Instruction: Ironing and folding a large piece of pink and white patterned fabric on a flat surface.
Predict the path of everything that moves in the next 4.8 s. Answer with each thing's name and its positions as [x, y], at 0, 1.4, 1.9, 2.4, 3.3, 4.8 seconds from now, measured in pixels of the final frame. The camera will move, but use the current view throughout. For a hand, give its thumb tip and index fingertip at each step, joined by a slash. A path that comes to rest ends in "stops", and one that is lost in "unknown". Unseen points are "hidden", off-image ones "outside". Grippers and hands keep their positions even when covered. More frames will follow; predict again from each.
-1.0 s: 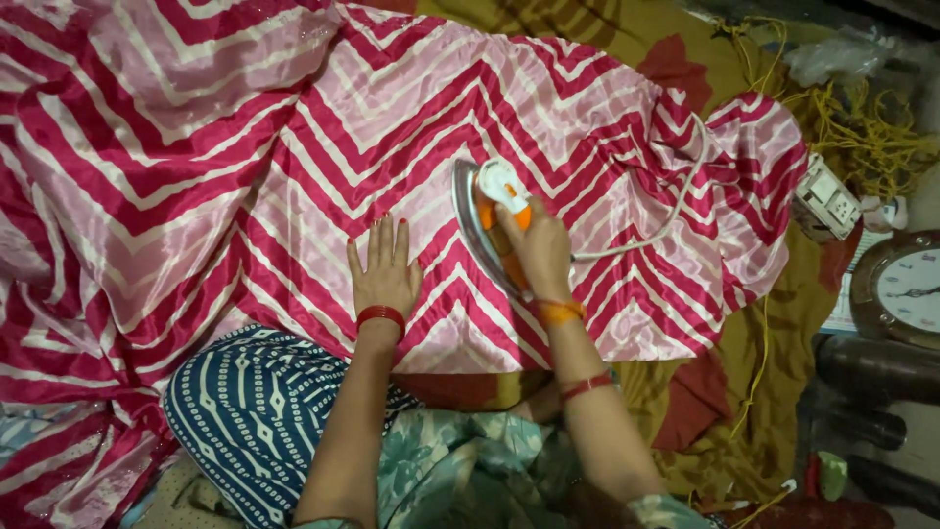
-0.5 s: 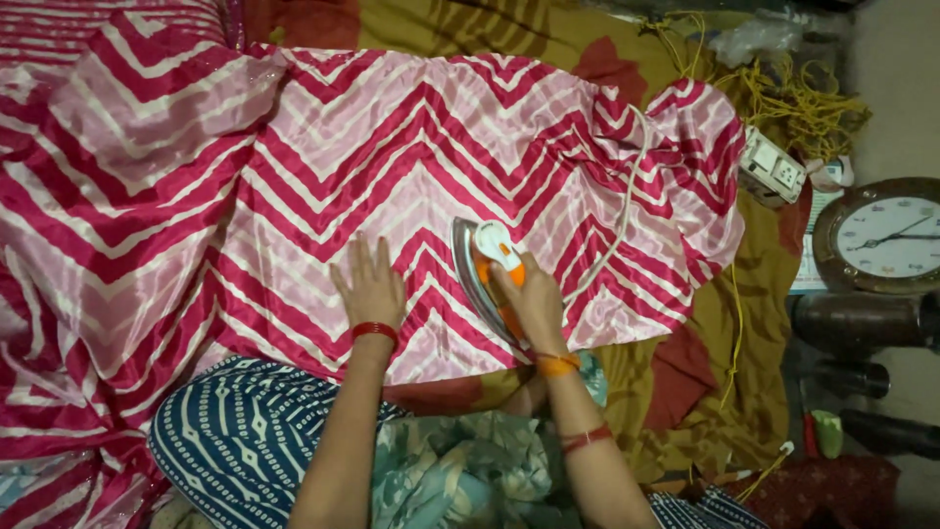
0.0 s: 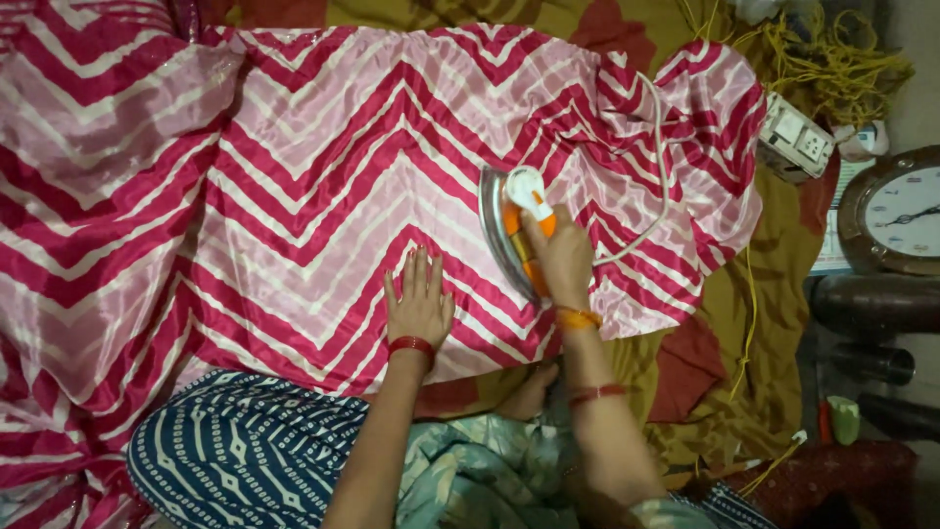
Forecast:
orange and white clothes iron: [517, 229] [547, 251] [509, 331] [491, 339] [457, 360] [498, 336]
left hand: [447, 292]/[435, 253] [426, 296]/[418, 259] [406, 315]/[384, 265] [382, 352]/[361, 282] [372, 360]/[352, 282] [385, 352]/[357, 281]
right hand: [523, 213]/[547, 217] [552, 239]/[575, 231] [498, 344]/[506, 311] [486, 359]/[483, 324] [449, 403]/[441, 363] [492, 362]/[498, 326]

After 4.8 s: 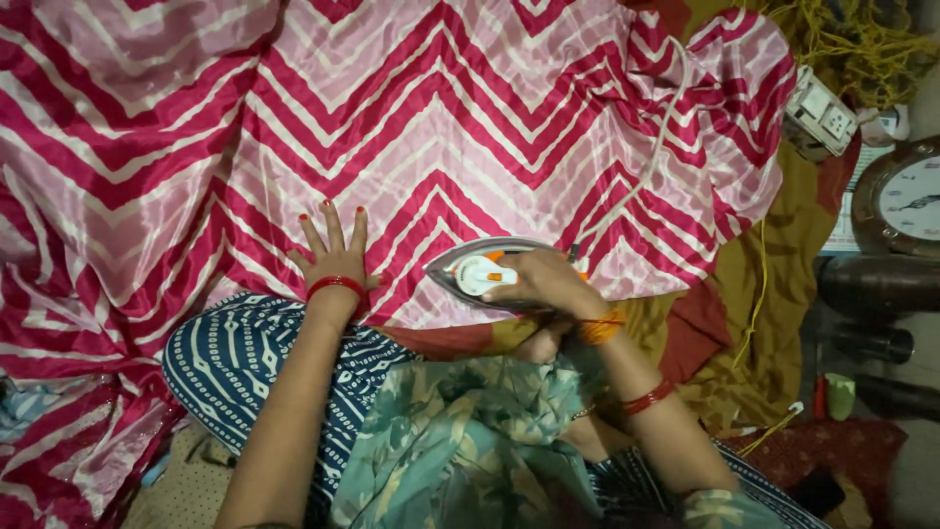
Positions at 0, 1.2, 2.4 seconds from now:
orange and white clothes iron: [496, 275] [440, 253] [480, 220]
left hand: [384, 284]/[361, 210] [382, 283]/[360, 207] [418, 239]/[401, 199]
right hand: [488, 298]/[498, 267] [423, 265]/[444, 234] [479, 210]/[493, 192]

